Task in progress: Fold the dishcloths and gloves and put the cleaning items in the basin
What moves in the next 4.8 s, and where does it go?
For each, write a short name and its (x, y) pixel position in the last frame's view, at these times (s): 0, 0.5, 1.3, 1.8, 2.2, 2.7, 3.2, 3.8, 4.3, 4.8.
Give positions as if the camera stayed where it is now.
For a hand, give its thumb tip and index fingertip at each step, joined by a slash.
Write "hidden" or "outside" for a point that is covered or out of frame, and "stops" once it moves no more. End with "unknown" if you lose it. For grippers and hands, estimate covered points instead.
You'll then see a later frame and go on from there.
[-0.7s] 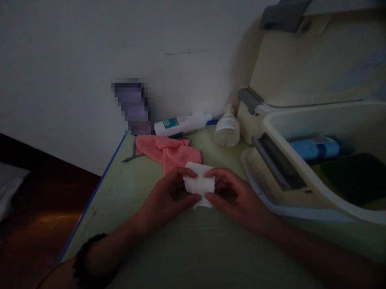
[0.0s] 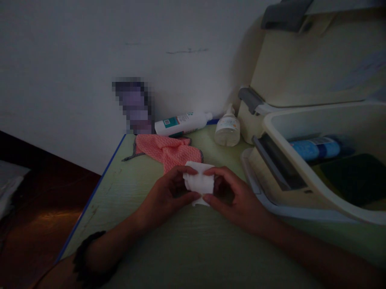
left hand: (200, 197)/(196, 175) (197, 201)/(201, 179) (198, 195)/(207, 191) (199, 194)/(202, 186) (197, 194)/(201, 182) (195, 188)/(193, 187) (199, 196)/(195, 182) (199, 195)/(201, 182) (199, 195)/(189, 178) (195, 189)/(188, 180)
right hand: (207, 197)/(204, 176) (213, 189)/(208, 180) (212, 190)/(211, 174) (217, 181)/(212, 168) (217, 186)/(210, 174) (215, 189)/(208, 177) (216, 184)/(209, 172) (211, 188)/(198, 178) (205, 199)/(200, 180) (213, 183)/(222, 183)

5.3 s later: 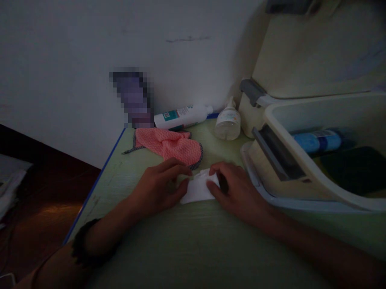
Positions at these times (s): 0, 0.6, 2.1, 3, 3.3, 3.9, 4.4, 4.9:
small white cloth: (199, 187) (200, 181) (200, 173) (201, 173) (201, 173) (197, 182) (197, 192) (197, 194)
left hand: (187, 182)/(192, 178) (192, 192)/(198, 188) (186, 188)/(191, 183) (189, 184)/(192, 182) (190, 189)/(192, 188) (193, 191)/(196, 173) (196, 209)/(200, 175) (195, 227)/(201, 176)
right hand: (212, 182)/(210, 176) (208, 184)/(207, 178) (217, 185)/(207, 176) (216, 181)/(209, 182) (211, 186)/(210, 186) (210, 181)/(204, 175) (209, 185)/(203, 179) (200, 200)/(202, 181)

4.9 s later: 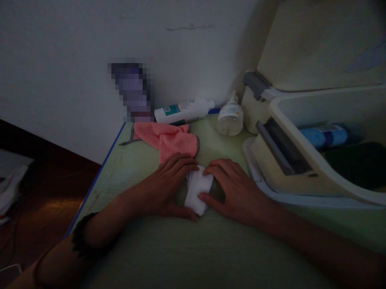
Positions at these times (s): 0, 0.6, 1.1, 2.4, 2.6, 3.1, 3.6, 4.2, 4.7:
small white cloth: (198, 189) (200, 181) (199, 182) (198, 186) stops
left hand: (196, 222)/(202, 171) (195, 205)/(198, 187) (197, 202)/(205, 203) (194, 205)/(203, 172) (192, 205)/(202, 172) (194, 206)/(203, 172) (194, 206)/(202, 173) (193, 196)/(199, 177) (194, 206)/(198, 179)
right hand: (201, 195)/(203, 176) (214, 178)/(206, 171) (210, 180)/(205, 173) (201, 203)/(202, 171) (201, 210)/(201, 171) (201, 205)/(201, 171) (201, 208)/(201, 173) (201, 201)/(200, 171) (201, 208)/(204, 173)

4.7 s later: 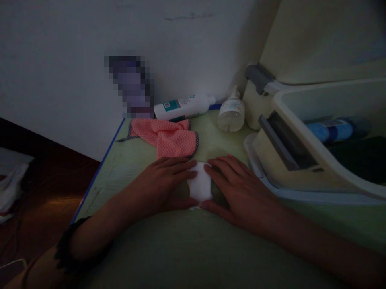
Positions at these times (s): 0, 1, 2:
left hand: (195, 202)/(198, 175) (199, 177)/(196, 171) (199, 177)/(202, 168)
right hand: (202, 204)/(204, 169) (208, 188)/(206, 181) (210, 175)/(220, 187)

